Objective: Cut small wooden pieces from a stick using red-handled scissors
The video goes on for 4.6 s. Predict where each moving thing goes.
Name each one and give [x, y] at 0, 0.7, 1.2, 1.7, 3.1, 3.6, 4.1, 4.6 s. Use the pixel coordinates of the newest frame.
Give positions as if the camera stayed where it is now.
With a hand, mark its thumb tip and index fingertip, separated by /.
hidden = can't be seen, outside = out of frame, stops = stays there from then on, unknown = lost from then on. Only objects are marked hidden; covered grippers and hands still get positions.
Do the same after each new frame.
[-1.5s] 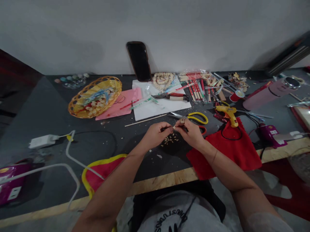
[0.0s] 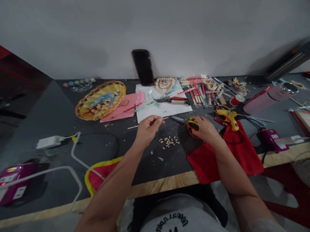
scissors with red and yellow handles: [186, 123] [177, 128] stops
short wooden stick piece: [162, 119] [163, 121] [163, 122] [163, 124] [165, 123] [166, 125] [165, 127] [167, 123]
left hand: [163, 119]/[164, 122] [164, 120]/[165, 123] [166, 123]/[168, 124] [167, 123]/[168, 127] [167, 124]/[170, 127] [169, 126]/[170, 128] [172, 129]/[170, 132] [170, 125]/[170, 127]
right hand: [194, 128]/[191, 120] [175, 144]/[176, 120] [173, 145]/[174, 122] [174, 142]/[174, 123] [175, 139]/[175, 121] [175, 139]/[175, 122] [174, 142]/[174, 124] [174, 138]/[175, 122]

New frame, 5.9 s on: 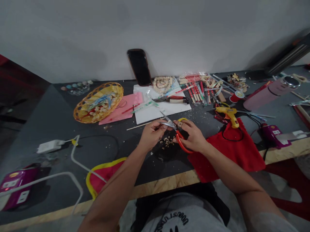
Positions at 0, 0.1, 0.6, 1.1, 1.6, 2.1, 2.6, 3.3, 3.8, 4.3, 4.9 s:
left hand: [169, 126]/[169, 124] [169, 126]/[169, 124] [168, 126]/[169, 128] [169, 131]/[166, 131] [166, 125]/[168, 128] [169, 129]/[171, 131] [166, 125]/[168, 128] [168, 126]/[167, 130] [169, 128]/[167, 131] [169, 129]/[166, 134] [168, 126]/[170, 130]

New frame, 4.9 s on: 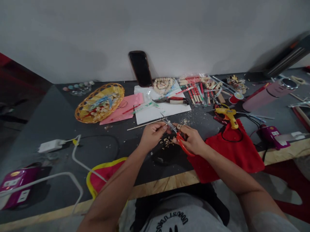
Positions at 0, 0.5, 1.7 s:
scissors with red and yellow handles: [177, 133] [186, 124] [187, 122]
short wooden stick piece: [165, 125] [161, 120] [168, 125]
left hand: [168, 126]/[170, 130] [162, 120]/[163, 122] [167, 127]/[168, 125]
right hand: [172, 140]/[171, 128] [183, 132]/[184, 115] [176, 136]/[174, 138]

